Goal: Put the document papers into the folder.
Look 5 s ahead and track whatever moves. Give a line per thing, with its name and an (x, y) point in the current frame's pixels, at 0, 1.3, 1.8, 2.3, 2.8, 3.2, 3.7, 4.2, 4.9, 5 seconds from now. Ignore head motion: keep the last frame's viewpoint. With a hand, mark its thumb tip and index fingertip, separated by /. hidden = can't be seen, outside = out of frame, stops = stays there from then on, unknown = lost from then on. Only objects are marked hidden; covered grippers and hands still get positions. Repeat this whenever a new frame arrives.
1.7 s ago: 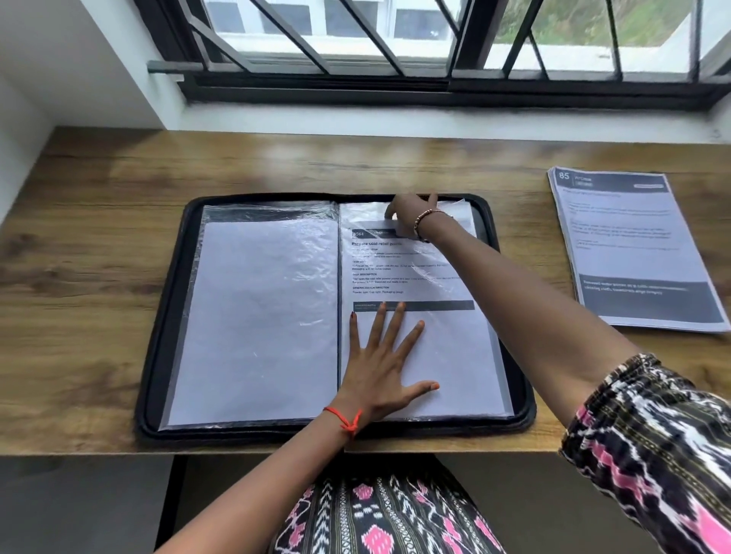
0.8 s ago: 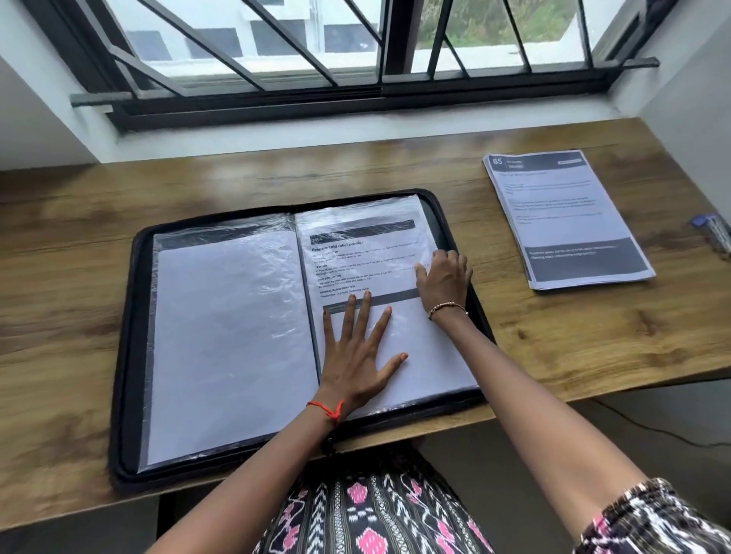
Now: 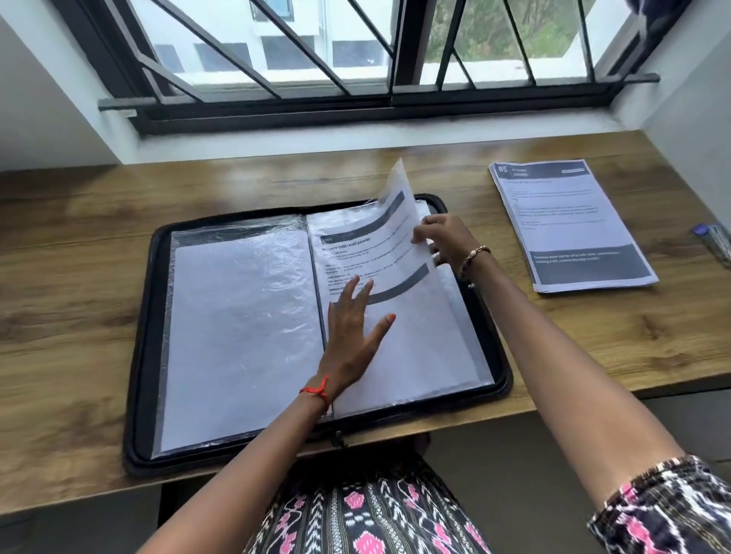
black zip folder with clear plastic sleeves: (319, 329) (325, 299) stops
printed document headed 85: (569, 223) (569, 223) (569, 223) (569, 223) (569, 223) (569, 223) (581, 229) (581, 229) (538, 213) (509, 211)
left hand: (390, 313)/(372, 277) (216, 321)/(197, 291) (281, 280)/(259, 251) (490, 207)/(479, 190) (524, 214)/(516, 214) (529, 218)/(511, 208) (530, 223)/(530, 199) (543, 216)/(550, 181) (499, 191)/(494, 166) (471, 191)/(462, 166)
right hand: (409, 241)/(416, 242) (241, 312)/(251, 270) (293, 280)/(299, 249) (495, 221)/(505, 210) (571, 216)/(582, 204) (565, 220)/(570, 207) (565, 218)/(569, 209) (589, 201)/(592, 205) (571, 177)/(597, 165) (552, 172)/(565, 174)

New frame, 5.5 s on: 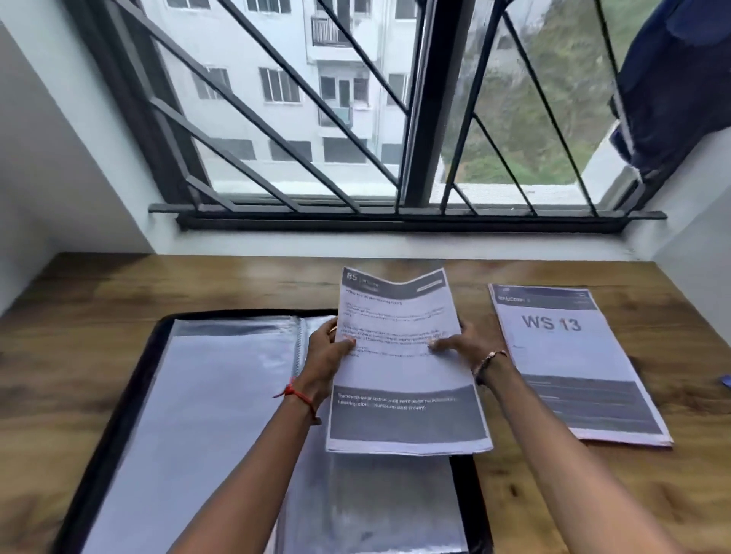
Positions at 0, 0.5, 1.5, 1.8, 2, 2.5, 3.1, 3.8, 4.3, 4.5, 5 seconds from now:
black zip folder with clear plastic sleeves: (280, 440) (280, 440) (292, 414) (291, 412) (291, 412) (294, 405) (297, 405) (299, 407) (298, 410) (297, 411) (300, 437)
printed document headed 85: (402, 358) (418, 335) (394, 250) (374, 219) (366, 228) (347, 235) (343, 261) (344, 260) (352, 269) (360, 302) (363, 327)
left hand: (357, 347)/(354, 323) (313, 339)/(315, 324) (321, 323)/(325, 316) (326, 331)/(329, 327) (325, 332)/(325, 322) (338, 321)/(335, 322) (356, 315)/(355, 313) (413, 309)/(415, 310) (405, 304)/(417, 297) (408, 297)/(416, 290) (375, 375)/(361, 338)
right hand: (427, 356)/(429, 330) (441, 329)/(446, 305) (415, 255)/(426, 235) (399, 227)/(406, 197) (395, 231)/(394, 203) (366, 229)/(363, 200) (357, 240)/(342, 215) (368, 251)/(365, 227) (377, 262)/(378, 240) (390, 288)/(385, 276) (357, 265)/(362, 241)

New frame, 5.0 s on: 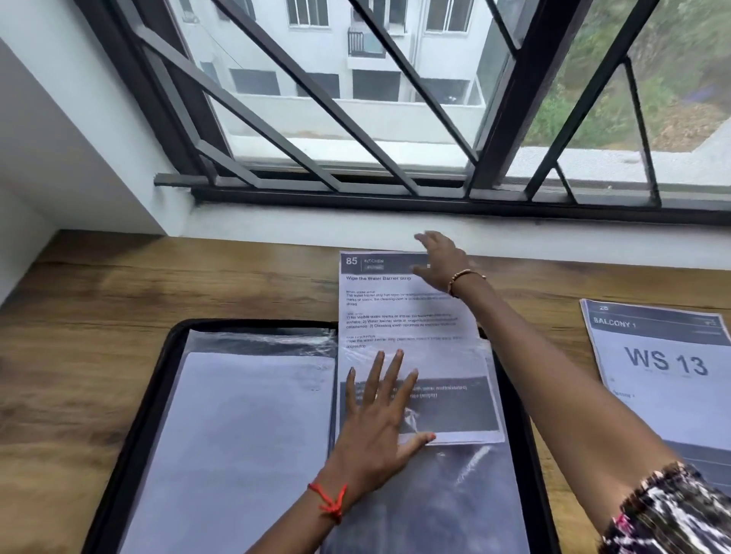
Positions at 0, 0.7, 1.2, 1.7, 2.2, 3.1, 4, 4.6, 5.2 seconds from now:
black zip folder with clear plastic sleeves: (329, 445) (329, 445) (329, 445) (329, 445) (329, 445) (329, 445) (320, 496) (338, 486) (343, 455)
printed document headed 85: (413, 345) (424, 427) (427, 483) (432, 493) (425, 503) (425, 503) (330, 538) hidden hidden
left hand: (432, 429)/(414, 370) (425, 439)/(404, 389) (418, 497)/(396, 425) (413, 512)/(388, 447) (410, 513)/(386, 448) (401, 515)/(385, 450) (303, 457)/(312, 421) (154, 464)/(151, 407) (216, 486)/(205, 414)
right hand: (409, 266)/(417, 232) (411, 314)/(401, 316) (417, 354)/(404, 336) (398, 386)/(398, 342) (408, 461)/(425, 395) (476, 463)/(510, 452) (325, 412)/(351, 368) (171, 413)/(212, 386) (258, 493)/(303, 393)

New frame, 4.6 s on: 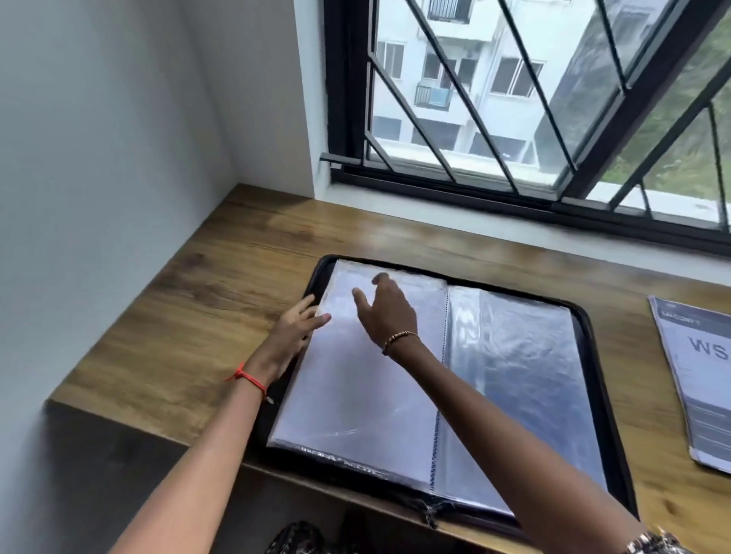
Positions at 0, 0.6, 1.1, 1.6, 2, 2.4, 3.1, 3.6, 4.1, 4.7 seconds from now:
black zip folder with clear plastic sleeves: (439, 388) (441, 370) (441, 370) (441, 370) (441, 370) (441, 370) (441, 370) (441, 370) (435, 371) (434, 373)
printed document headed WS 13: (699, 383) (699, 383) (699, 383) (699, 383) (699, 383) outside (568, 331) (556, 303) (564, 285) (567, 286)
left hand: (338, 319)/(321, 296) (369, 350)/(351, 312) (491, 334)/(469, 306) (696, 367)/(672, 349) (692, 372)/(698, 385) (692, 378)/(705, 354) (518, 316)/(526, 289) (466, 298)/(468, 285) (472, 290)/(472, 282) (471, 287)/(472, 288)
right hand: (357, 287)/(375, 282) (407, 351)/(421, 314) (539, 351)/(553, 334) outside outside outside (612, 326)/(612, 315) (600, 308)/(605, 295) (598, 284)/(611, 279) (602, 280)/(607, 281)

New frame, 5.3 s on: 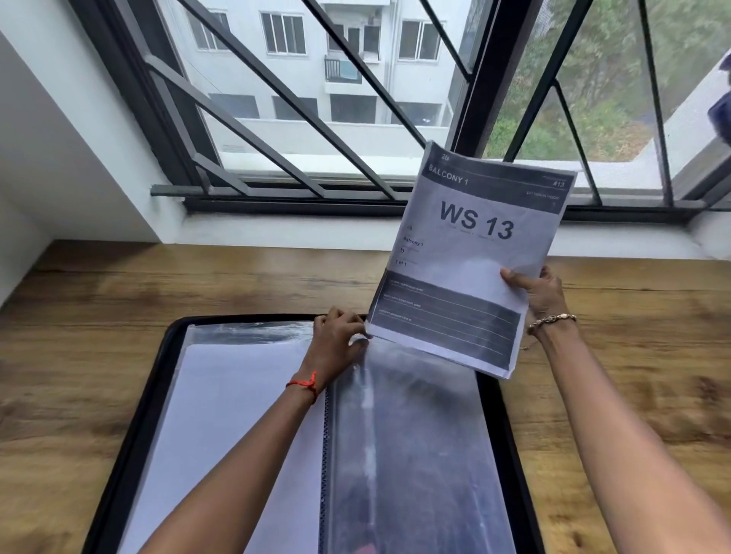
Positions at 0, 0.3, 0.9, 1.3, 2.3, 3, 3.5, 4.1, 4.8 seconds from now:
black zip folder with clear plastic sleeves: (324, 443) (324, 439) (327, 434) (327, 428) stops
printed document headed WS 13: (468, 260) (441, 235) (419, 229) (376, 242) (367, 248) (371, 256) (369, 256) (375, 261) (395, 320)
left hand: (365, 338)/(367, 333) (365, 351)/(369, 347) (372, 337)/(374, 340) (375, 326)/(380, 324) (442, 340)/(448, 339) (444, 328)/(447, 327) (445, 328)/(447, 328) (444, 312)/(442, 313) (446, 304)/(446, 297)
right hand: (495, 274)/(511, 262) (475, 241)/(489, 219) (455, 223)/(454, 205) (408, 236)/(407, 219) (395, 238)/(390, 217) (397, 246)/(398, 226) (396, 245)/(396, 225) (403, 252)/(402, 239) (431, 300)/(434, 302)

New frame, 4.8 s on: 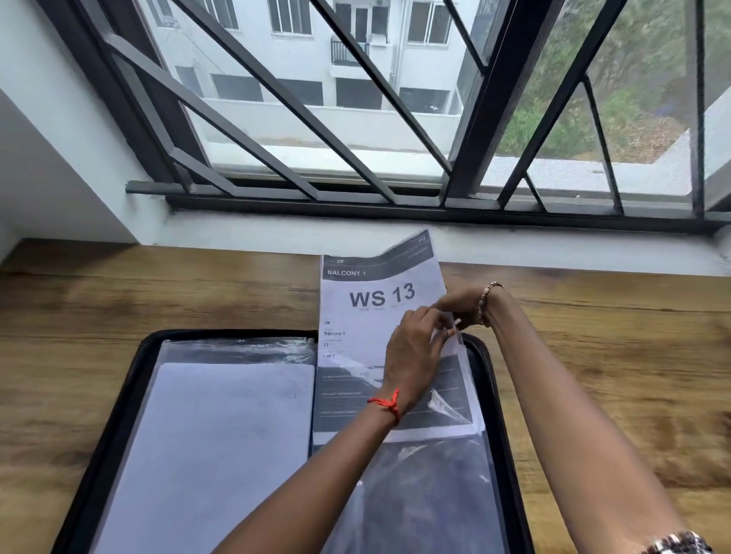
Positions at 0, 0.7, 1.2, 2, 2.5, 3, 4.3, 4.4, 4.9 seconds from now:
black zip folder with clear plastic sleeves: (310, 452) (305, 496) stops
printed document headed WS 13: (391, 340) (389, 370) (395, 377) (407, 503) (401, 535) stops
left hand: (448, 326)/(448, 317) (411, 433)/(393, 383) (428, 525)/(402, 447) (430, 519)/(406, 454) (349, 487)/(340, 429) (350, 500)/(338, 434) outside/(217, 536) outside/(176, 533) (117, 538)/(113, 530)
right hand: (431, 318)/(434, 321) (417, 311)/(439, 281) (373, 292)/(373, 286) (403, 360)/(398, 366) (344, 456)/(353, 403) (438, 490)/(462, 428) outside/(440, 488) (358, 551)/(397, 477) (202, 521)/(225, 456)

